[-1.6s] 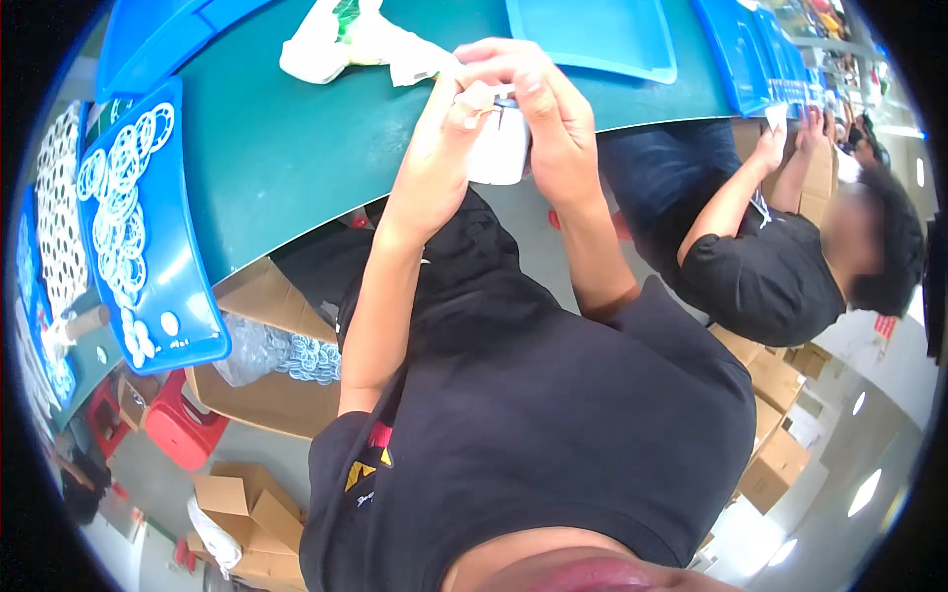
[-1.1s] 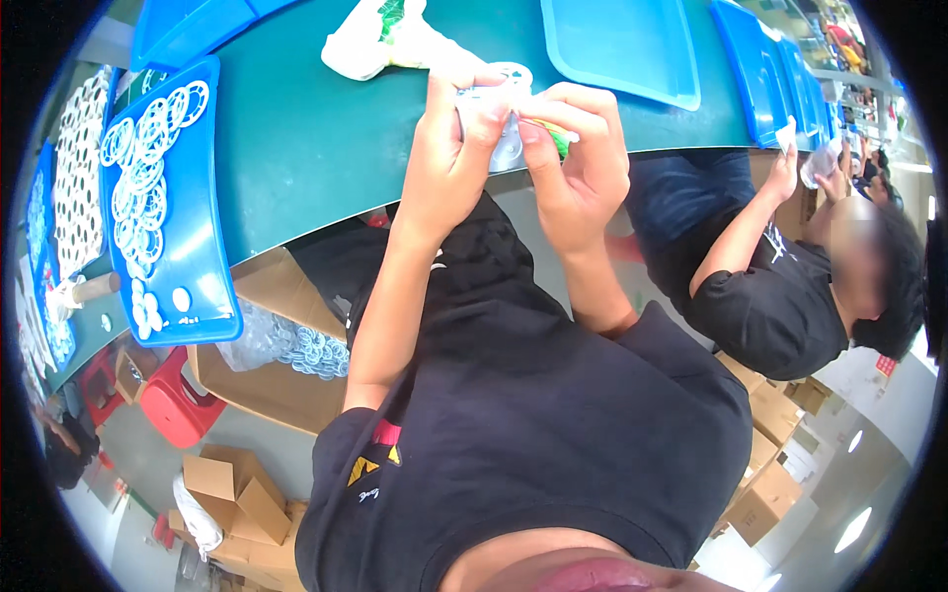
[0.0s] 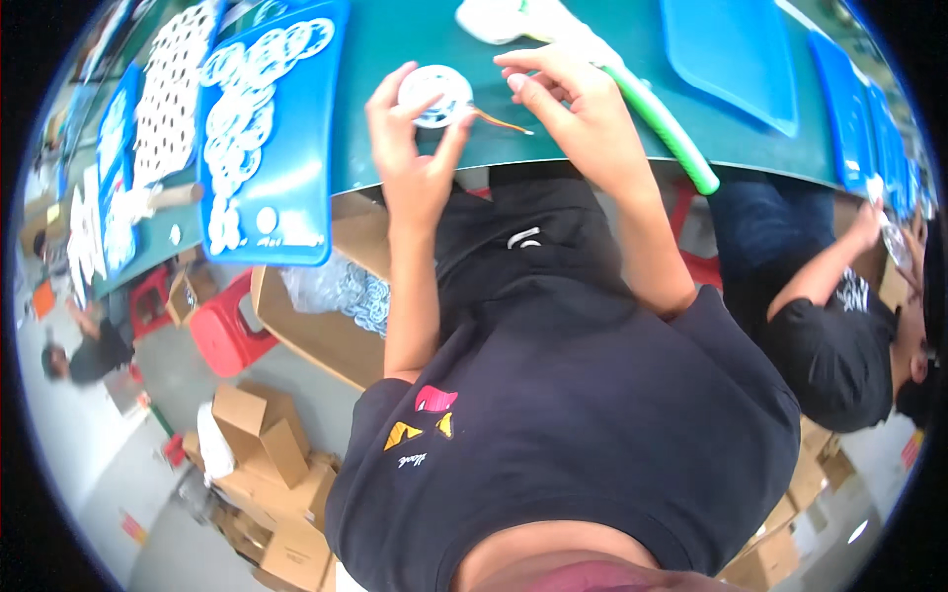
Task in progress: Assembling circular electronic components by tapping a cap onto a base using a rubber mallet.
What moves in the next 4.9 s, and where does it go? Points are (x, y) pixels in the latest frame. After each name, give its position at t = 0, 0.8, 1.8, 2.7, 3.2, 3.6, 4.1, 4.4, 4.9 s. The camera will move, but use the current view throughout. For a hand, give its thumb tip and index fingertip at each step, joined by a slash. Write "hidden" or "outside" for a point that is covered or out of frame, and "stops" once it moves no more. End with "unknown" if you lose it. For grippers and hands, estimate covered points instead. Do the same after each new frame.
green-handled mallet with white wrapped head: (590, 47) (590, 47) (590, 47) (590, 47) (576, 40) (611, 103) (581, 90) (602, 67) (553, 22)
white cylindrical component with wire: (436, 98) (424, 98) (425, 102) (429, 102) (428, 101) (432, 97) (424, 94) (430, 93) (421, 81)
left hand: (470, 118)/(439, 91) (458, 122)/(428, 94) (462, 122)/(416, 82) (462, 122)/(415, 78) (465, 122)/(420, 74) (473, 120)/(419, 72) (461, 115)/(400, 67) (463, 116)/(398, 67) (455, 102)/(381, 61)
right hand: (511, 87)/(503, 64) (451, 81)/(462, 80) (450, 84)/(474, 99) (476, 66)/(498, 77) (558, 35)/(569, 23) (599, 103)/(590, 97) (572, 68)/(562, 78) (602, 49)/(582, 67) outside/(538, 17)

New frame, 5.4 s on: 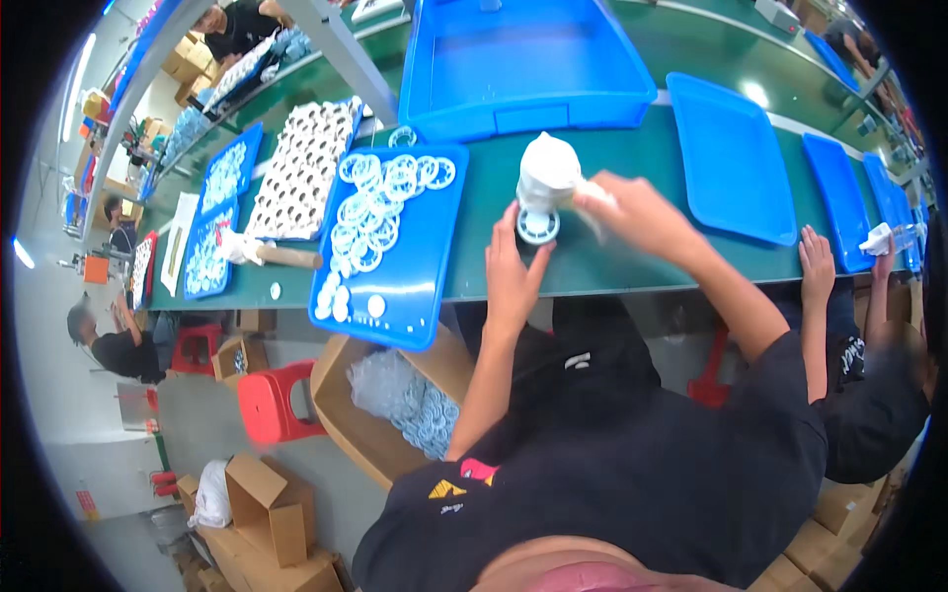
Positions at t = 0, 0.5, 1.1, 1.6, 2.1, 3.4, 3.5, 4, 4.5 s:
green-handled mallet with white wrapped head: (590, 192) (611, 187) stops
white cylindrical component with wire: (538, 223) (525, 217) (734, 219) (754, 180) (746, 175) hidden hidden hidden hidden
white cylindrical component with wire: hidden hidden outside outside outside (519, 49) (521, 42) (507, 205) (516, 212)
left hand: (551, 244)/(515, 202) (503, 213)/(499, 183) (569, 197)/(555, 167) (543, 236)/(535, 220) (555, 249)/(550, 231) (535, 241)/(525, 264) (533, 243)/(523, 263) (537, 211)/(488, 167) (548, 229)/(504, 195)
right hand: (578, 200)/(591, 200) (580, 185)/(575, 152) (763, 227)/(717, 177) (740, 178)/(758, 164) (601, 96)/(613, 86) (518, 41)/(509, 38) (530, 41)/(523, 35) (531, 202)/(521, 201) (473, 215)/(474, 196)

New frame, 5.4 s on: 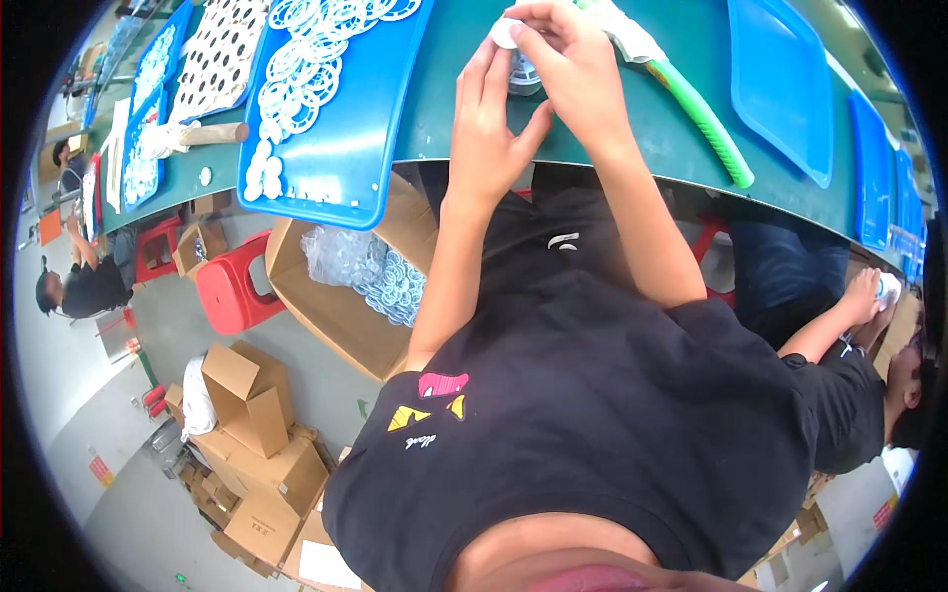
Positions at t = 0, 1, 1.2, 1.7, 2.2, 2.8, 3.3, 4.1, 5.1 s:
white spoked ring cap: hidden hidden hidden hidden (390, 1) (575, 22) (609, 119) (601, 95) (533, 76)
small white disc: (507, 33) (511, 66) (517, 70) (533, 65) (526, 68) (519, 73) (521, 71) (522, 71) hidden
left hand: (547, 109)/(509, 42) (539, 151)/(502, 101) (536, 142)/(495, 108) (550, 105)/(497, 62) (560, 86)/(493, 40) (552, 99)/(492, 51) (553, 100)/(498, 56) (552, 102)/(505, 58) (553, 102)/(509, 67)
right hand: (508, 33)/(510, 17) (520, 58)/(510, 48) (523, 63)/(513, 52) (540, 61)/(536, 50) (399, 21)/(383, 5) (584, 29)/(580, 25) (608, 151)/(616, 108) (588, 118)/(608, 71) (512, 105)/(536, 49)

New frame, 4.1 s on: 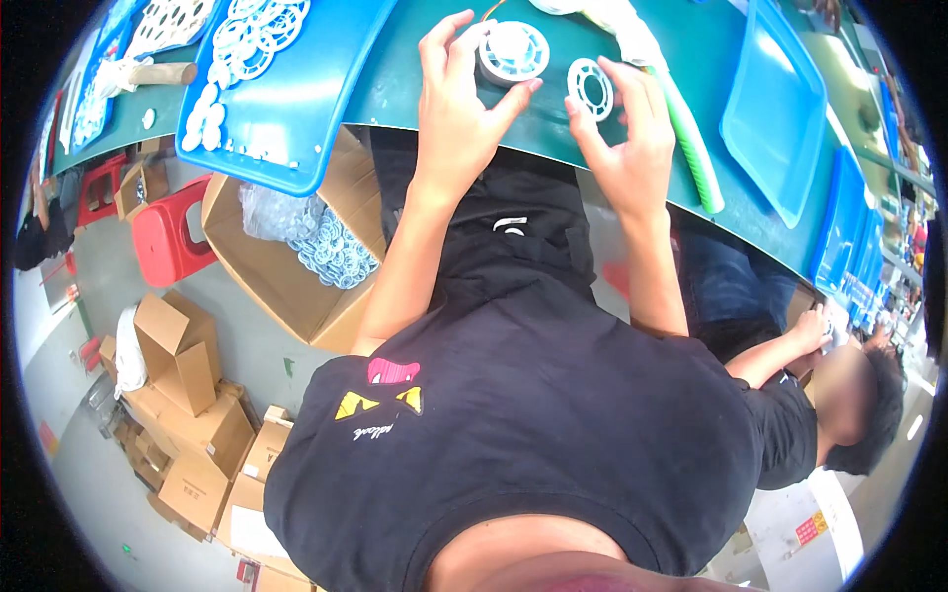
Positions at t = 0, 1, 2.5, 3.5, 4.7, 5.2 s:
green-handled mallet with white wrapped head: (643, 50) (643, 50) (629, 36) (659, 114) (677, 125) (675, 127)
white cylindrical component with wire: (511, 55) (516, 61) (516, 57) (525, 57) (532, 63) (532, 64)
white spoked ring cap: (590, 89) (520, 53) (521, 51) (530, 52) (537, 58) (536, 59)
left hand: (533, 84)/(494, 27) (534, 85)/(497, 38) (552, 87)/(498, 30) (536, 86)/(517, 26) (547, 90)/(517, 19) (552, 106)/(501, 20)
right hand: (569, 109)/(604, 66) (490, 79)/(533, 25) (590, 25)/outside (677, 89)/(641, 107) (708, 96)/(643, 95) (701, 109)/(647, 108)

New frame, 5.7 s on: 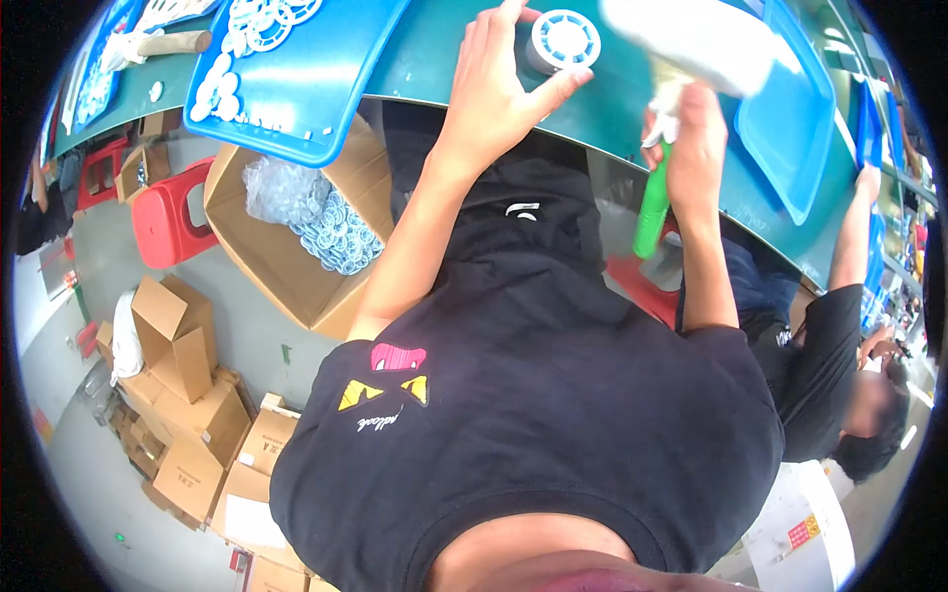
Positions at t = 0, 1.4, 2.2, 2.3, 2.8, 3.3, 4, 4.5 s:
green-handled mallet with white wrapped head: (668, 104) (669, 54) stops
white cylindrical component with wire: (561, 43) (644, 76) (817, 164) (813, 157) (804, 147) (804, 147) (804, 147) hidden
left hand: (573, 68)/outside (615, 88)/(607, 38) (656, 133)/(663, 119) (659, 134)/(660, 119) (656, 128)/(663, 118) (655, 125)/(664, 119) (650, 129)/(648, 124) (655, 81)/(658, 92)
right hand: (685, 82)/(653, 88) (618, 89)/(626, 39) (798, 156)/(818, 156) (796, 162)/(814, 158) (800, 137)/(827, 141) (825, 129)/(853, 152) (645, 50)/(656, 36) (636, 49)/(650, 41)

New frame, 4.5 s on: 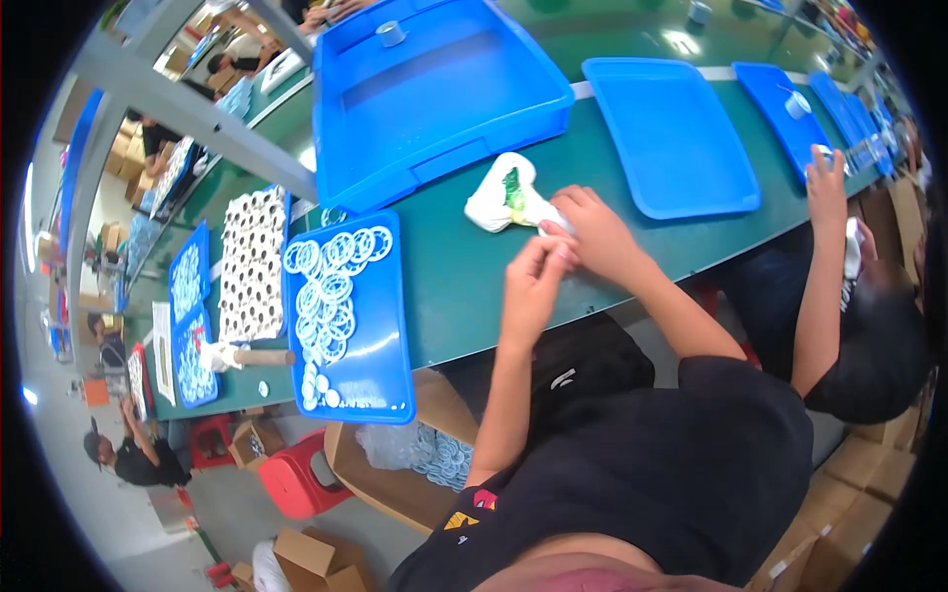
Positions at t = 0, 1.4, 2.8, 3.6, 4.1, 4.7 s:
white cylindrical component with wire: (390, 34) (374, 47) (459, 274) (431, 307) (450, 268) (450, 282)
left hand: (562, 248)/(572, 250) (384, 43)/(367, 47) (503, 272)/(460, 255) (470, 291)/(419, 280) (452, 275)/(421, 261) (476, 286)/(435, 276)
right hand: (546, 227)/(553, 209) (555, 267)/(545, 229) (591, 409)/(585, 405) (372, 438)/(366, 435) (333, 393)/(326, 389) (323, 384)/(328, 369)

